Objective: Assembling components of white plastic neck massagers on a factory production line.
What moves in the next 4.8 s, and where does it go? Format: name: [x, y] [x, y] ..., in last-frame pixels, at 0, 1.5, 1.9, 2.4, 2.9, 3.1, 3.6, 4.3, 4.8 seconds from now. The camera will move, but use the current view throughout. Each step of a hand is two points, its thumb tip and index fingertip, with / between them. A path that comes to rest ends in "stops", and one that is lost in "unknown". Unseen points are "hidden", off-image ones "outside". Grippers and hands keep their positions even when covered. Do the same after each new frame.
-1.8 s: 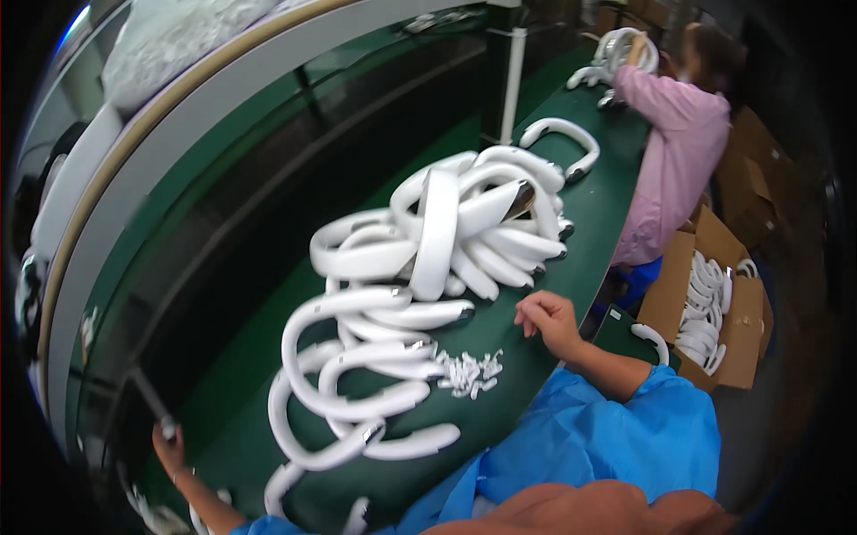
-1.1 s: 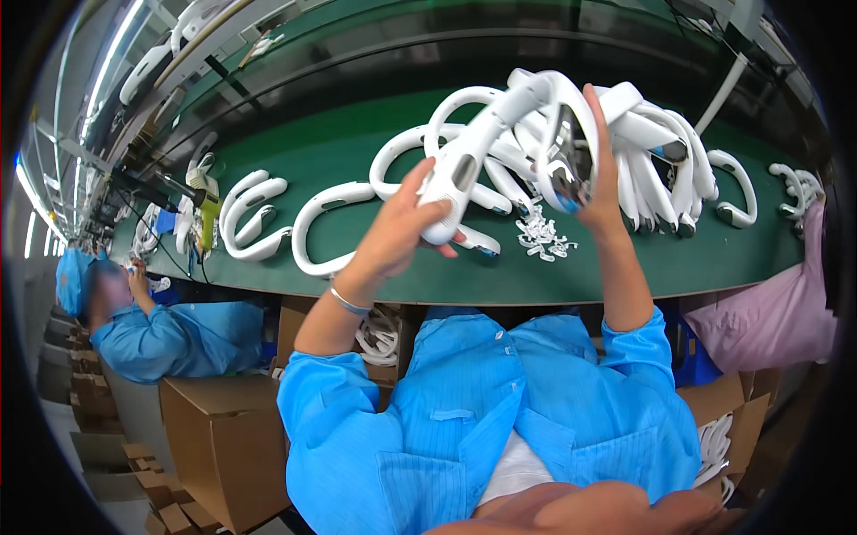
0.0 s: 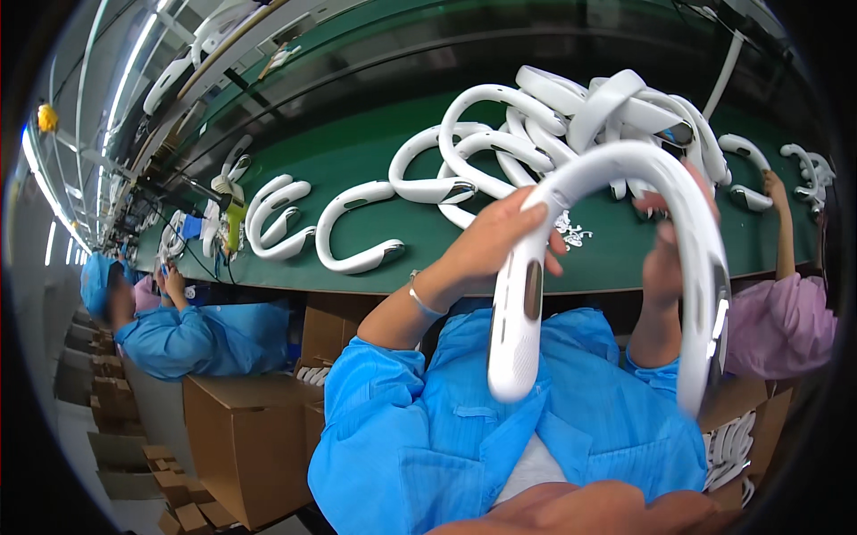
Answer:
white U-shaped neck massager: [623, 174] [583, 182] [605, 204] [610, 225] [611, 250] [607, 251] [615, 262] [760, 165] [743, 155]
left hand: [548, 210]/[560, 207] [588, 195]/[587, 195] [603, 226]/[602, 194] [607, 239]/[613, 201] [602, 224]/[608, 210] [604, 227]/[611, 221] [624, 234]/[623, 237] [578, 170]/[576, 145] [342, 212]/[331, 205]
right hand: [664, 233]/[682, 171] [627, 206]/[620, 200] [619, 200]/[614, 194] [620, 207]/[621, 208] [628, 232]/[621, 219] [617, 230]/[615, 217] [670, 280]/[653, 258] [769, 213]/[764, 206] [756, 220]/[760, 220]

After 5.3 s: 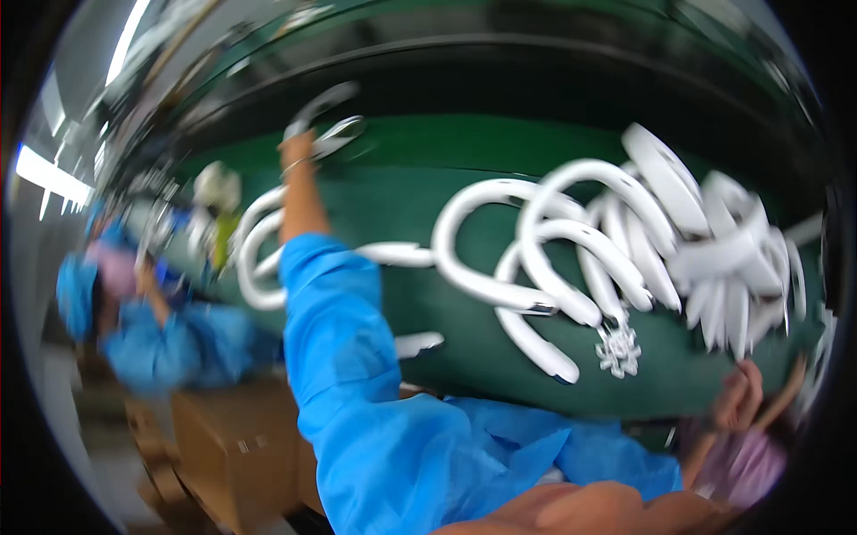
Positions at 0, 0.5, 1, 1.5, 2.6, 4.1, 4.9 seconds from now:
white U-shaped neck massager: [319, 120] [338, 109] [590, 458] [650, 395] [647, 444] [639, 449] [600, 449]
small white plastic cover piece: hidden hidden [649, 328] [659, 323] [627, 359] hidden hidden
left hand: [311, 134]/[304, 147] [308, 146]/[316, 143] [516, 312]/[512, 269] [626, 359]/[630, 343] [621, 366]/[627, 348] [628, 373]/[633, 357] [614, 388]/[626, 355]
right hand: [743, 385]/[749, 373] [644, 346]/[640, 328] [656, 330]/[655, 325] [674, 330]/[665, 319] [631, 376]/[635, 363] [635, 355]/[642, 330] [632, 342]/[625, 308]

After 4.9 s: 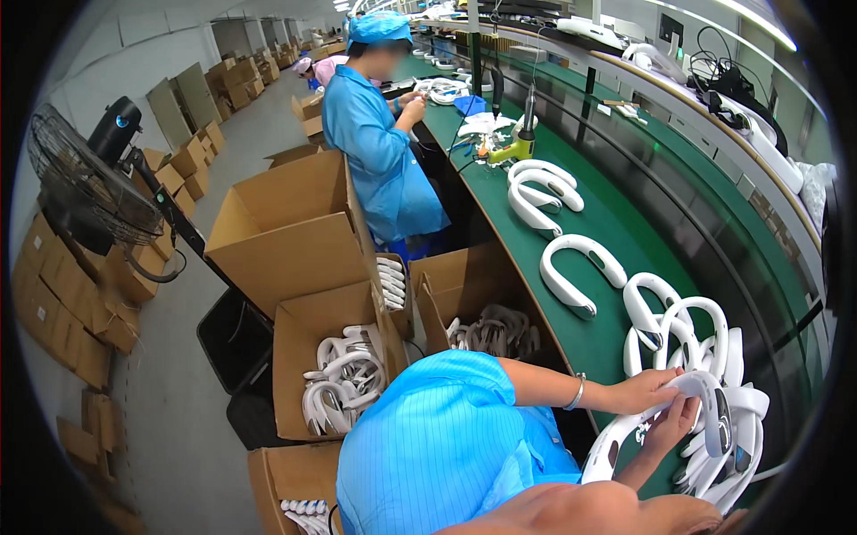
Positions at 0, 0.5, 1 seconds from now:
white U-shaped neck massager: [663, 408] [665, 411] [739, 467]
left hand: [677, 392]/[685, 390] [679, 387]/[679, 389] [741, 413]/[760, 383]
right hand: [683, 398]/[691, 381] [689, 477]/[692, 435] outside/[686, 532]

